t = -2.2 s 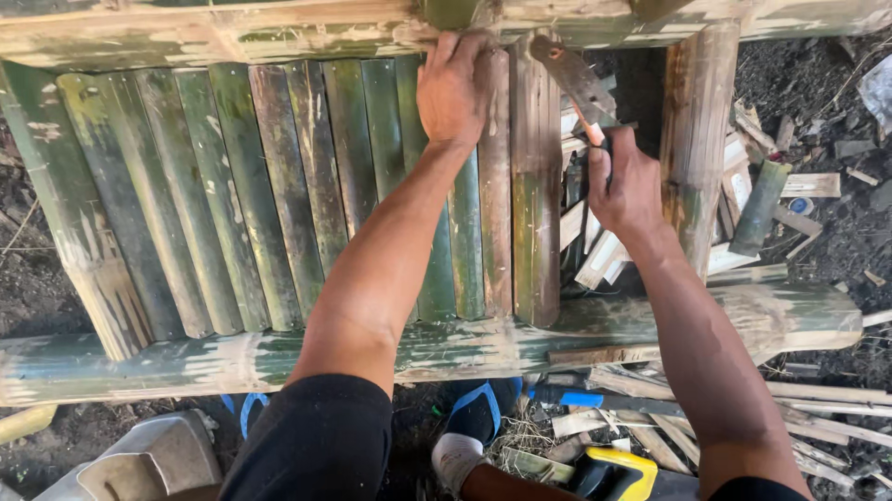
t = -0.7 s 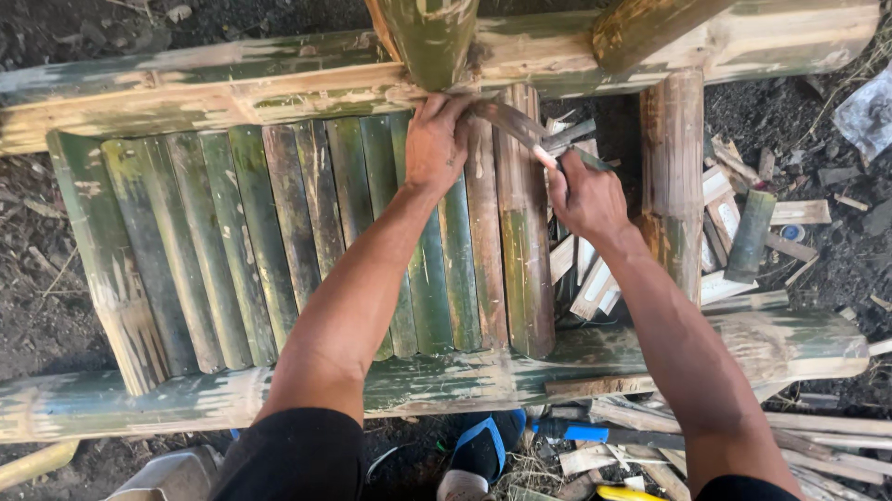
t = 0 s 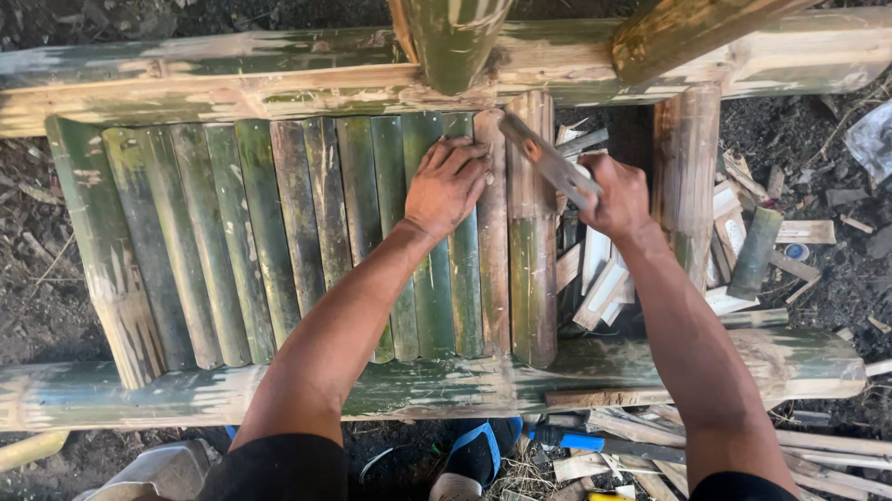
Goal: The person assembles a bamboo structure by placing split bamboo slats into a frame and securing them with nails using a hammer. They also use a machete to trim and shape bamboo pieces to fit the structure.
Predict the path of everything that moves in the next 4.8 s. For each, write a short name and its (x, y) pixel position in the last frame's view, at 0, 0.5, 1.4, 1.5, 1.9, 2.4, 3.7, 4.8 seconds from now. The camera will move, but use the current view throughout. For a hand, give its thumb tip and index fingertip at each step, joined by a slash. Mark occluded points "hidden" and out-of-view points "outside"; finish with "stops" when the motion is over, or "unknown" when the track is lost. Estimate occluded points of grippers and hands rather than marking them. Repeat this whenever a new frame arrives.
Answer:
claw hammer with black grip: (581, 178) (575, 171) (598, 165) (559, 150) (580, 125) (435, 285) (313, 371) (313, 371)
left hand: (484, 179)/(487, 160) (483, 175)/(486, 158) (486, 173)/(485, 159) (485, 174)/(483, 160) (484, 182)/(491, 161) (263, 387)/(275, 370) outside outside
right hand: (579, 177)/(588, 171) (571, 177)/(584, 162) (578, 170)/(585, 162) (570, 163)/(584, 161) (589, 150)/(605, 156) (445, 314)/(452, 289) (110, 367)/(124, 354) (217, 400)/(221, 386)

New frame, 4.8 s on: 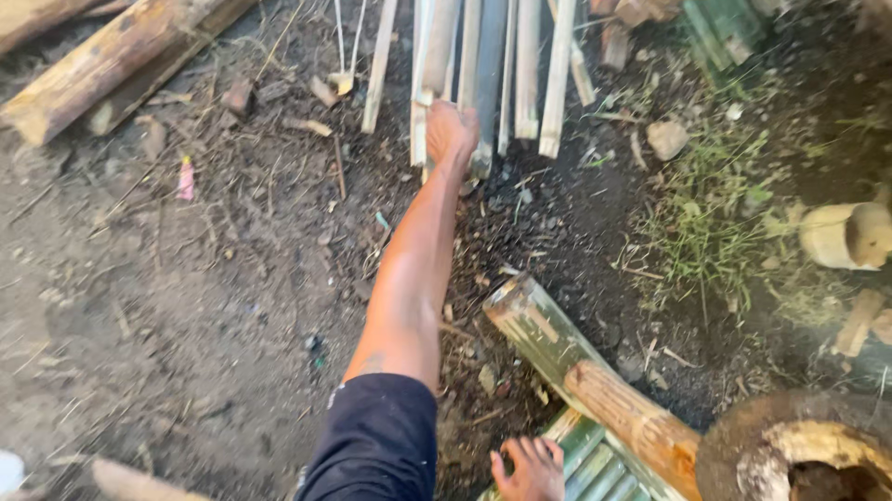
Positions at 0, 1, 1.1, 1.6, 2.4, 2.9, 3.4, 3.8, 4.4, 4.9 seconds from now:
pale split bamboo strip: (438, 42) (519, 312) (559, 317) (561, 388) outside outside outside outside outside outside
pale split bamboo strip: (421, 63) (499, 237) (497, 259) (612, 290) stops
left hand: (470, 112)/(453, 114) (488, 409)/(487, 394) (486, 429)/(485, 411) outside outside/(576, 499) (538, 438)/(556, 436) (540, 451)/(561, 442) (541, 454)/(564, 443) (559, 456)/(586, 439) (713, 450)/(720, 443)
right hand: (494, 456)/(504, 450) (517, 374)/(518, 359) (568, 384)/(571, 366) outside/(590, 492) outside outside outside outside outside outside

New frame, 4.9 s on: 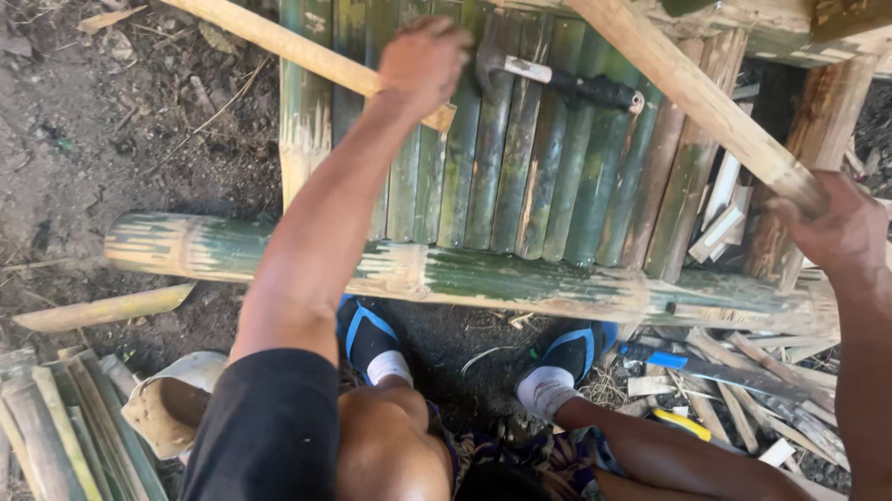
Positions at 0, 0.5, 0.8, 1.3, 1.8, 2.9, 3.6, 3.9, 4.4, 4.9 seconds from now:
pale split bamboo strip: (697, 95) (615, 82) (582, 32) (582, 36) (573, 32) (785, 164) (826, 225) (828, 223) (813, 216) (798, 212)
machete with blue handle: (725, 373) (725, 373) (725, 373) (725, 373) (725, 373) (753, 373) (792, 309) (875, 363) outside (835, 351)
left hand: (460, 62)/(464, 46) (471, 142)/(477, 124) (380, 34)/outside (423, 68)/(425, 18) (494, 74)/(505, 17) (814, 184)/(792, 188) (856, 232)/(820, 242) (853, 239)/(817, 245) (838, 229)/(806, 242) (819, 219)/(807, 228)
right hand: (773, 207)/(811, 193) (635, 111)/(660, 83) (629, 73)/(653, 38) (656, 72)/(670, 53) (712, 233)/(723, 223) (652, 375)/(650, 373) (697, 343)/(717, 341) (751, 365)/(776, 364) (785, 379)/(807, 382) (726, 350)/(744, 350)

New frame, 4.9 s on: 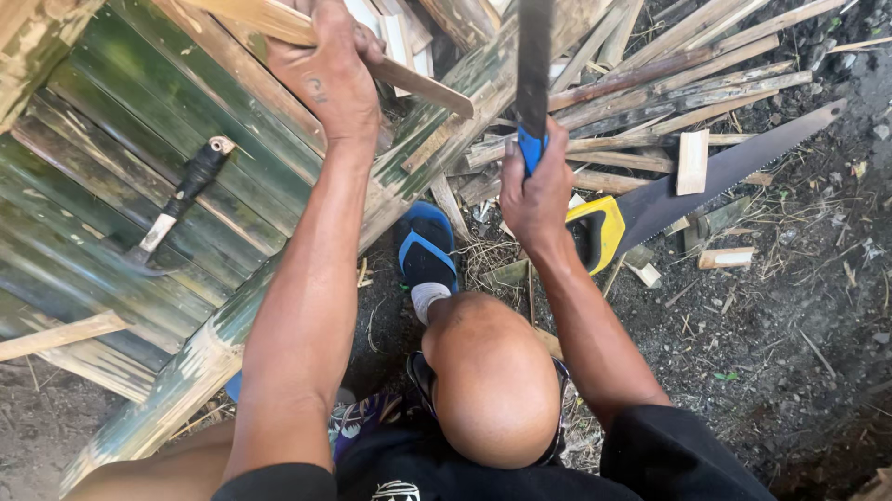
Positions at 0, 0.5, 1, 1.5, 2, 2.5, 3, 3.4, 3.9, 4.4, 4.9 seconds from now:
pale split bamboo strip: (300, 25) (333, 18) (337, 16) (341, 19) (325, 19) (298, 28) (221, 88) (212, 207) (211, 208) (115, 247) (7, 332)
machete with blue handle: (534, 77) (520, 75) (509, 76) (473, 81) (477, 83) (494, 84) (474, 83) (458, 103) (477, 99) (513, 122) (495, 147)
left hand: outside/(338, 18) outside/(391, 36) outside/(391, 31) outside/(383, 20) outside/(374, 22) outside/(337, 22) (318, 58)/(301, 45) (286, 135)/(275, 124) (285, 138)/(271, 127) (149, 206)/(129, 178) (53, 281)/outside
right hand: (513, 153)/(533, 131) (520, 155)/(536, 130) (508, 154)/(527, 132) (494, 155)/(509, 138) (492, 153)/(506, 145) (496, 152)/(509, 144) (473, 162)/(482, 159) (444, 171)/(443, 180) (466, 172)/(461, 182) (475, 174)/(500, 131) (398, 174)/(410, 172)

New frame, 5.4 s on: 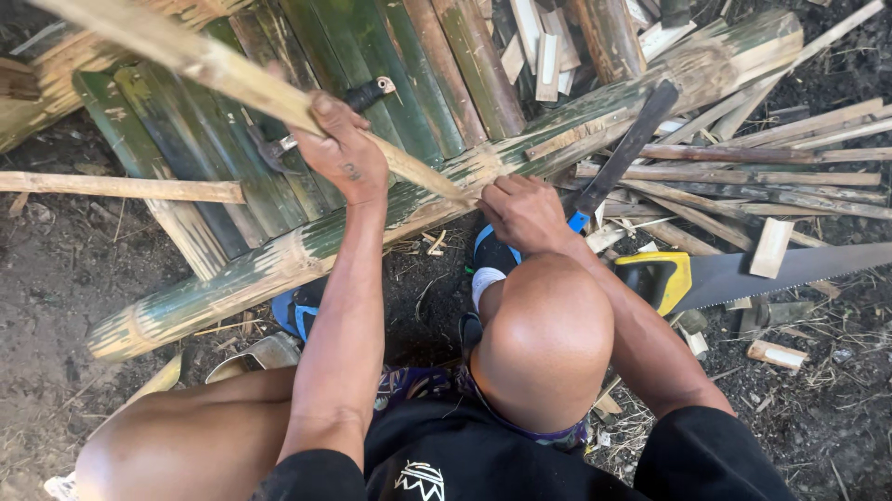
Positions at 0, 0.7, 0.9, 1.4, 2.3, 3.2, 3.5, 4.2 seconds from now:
pale split bamboo strip: (244, 81) (429, 98) (456, 109) (373, 56) (328, 21) (304, 4) (299, 6) (327, 41)
machete with blue handle: (617, 163) (617, 163) (617, 163) (617, 163) (617, 163) (617, 163) (617, 163) (635, 201)
left hand: (318, 98)/(269, 71) (408, 158)/(408, 124) (405, 164)/(405, 122) (279, 113)/(283, 73) (231, 86)/(230, 61) outside outside (430, 20)/outside
right hand: (481, 206)/(496, 204) (614, 79)/(576, 77) (527, 72)/(524, 68) (457, 16)/(458, 18) outside (535, 59)/(541, 28) (637, 207)/(638, 201) (582, 271)/(593, 277)

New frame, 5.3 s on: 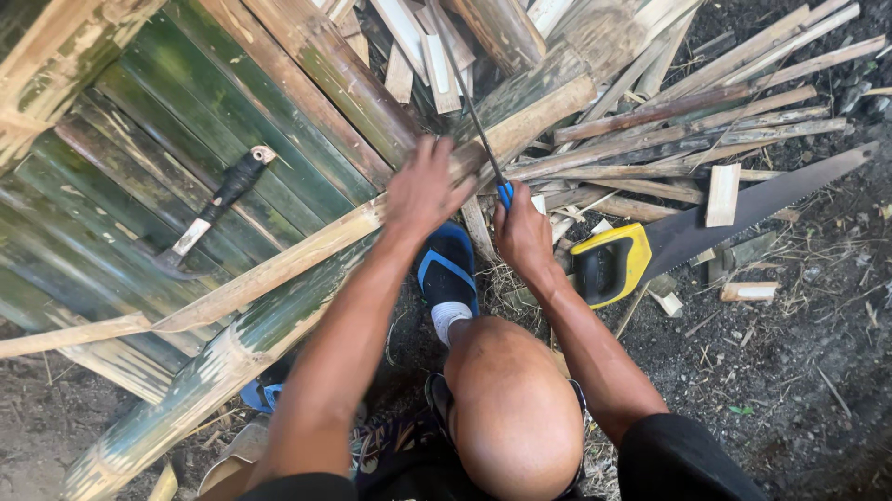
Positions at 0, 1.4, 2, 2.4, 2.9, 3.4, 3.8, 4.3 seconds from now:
pale split bamboo strip: (376, 213) (459, 215) (428, 258) (424, 319) (453, 328) (457, 334) stops
machete with blue handle: (475, 122) (490, 81) (523, 110) (524, 147) (533, 141) (523, 128) (509, 105) (511, 101)
left hand: (472, 183)/(447, 139) (437, 265)/(435, 234) (439, 255)/(422, 229) (464, 277)/(439, 238) (486, 268)/(466, 240) (486, 270)/(480, 249) (487, 261)/(486, 249) (488, 263)/(484, 252)
right hand: (501, 203)/(512, 182) (517, 158)/(534, 145) (526, 190)/(539, 172) (519, 225)/(528, 219) (520, 228)/(531, 222) (518, 221)/(534, 203) (504, 204)/(521, 178) (506, 203)/(518, 191)

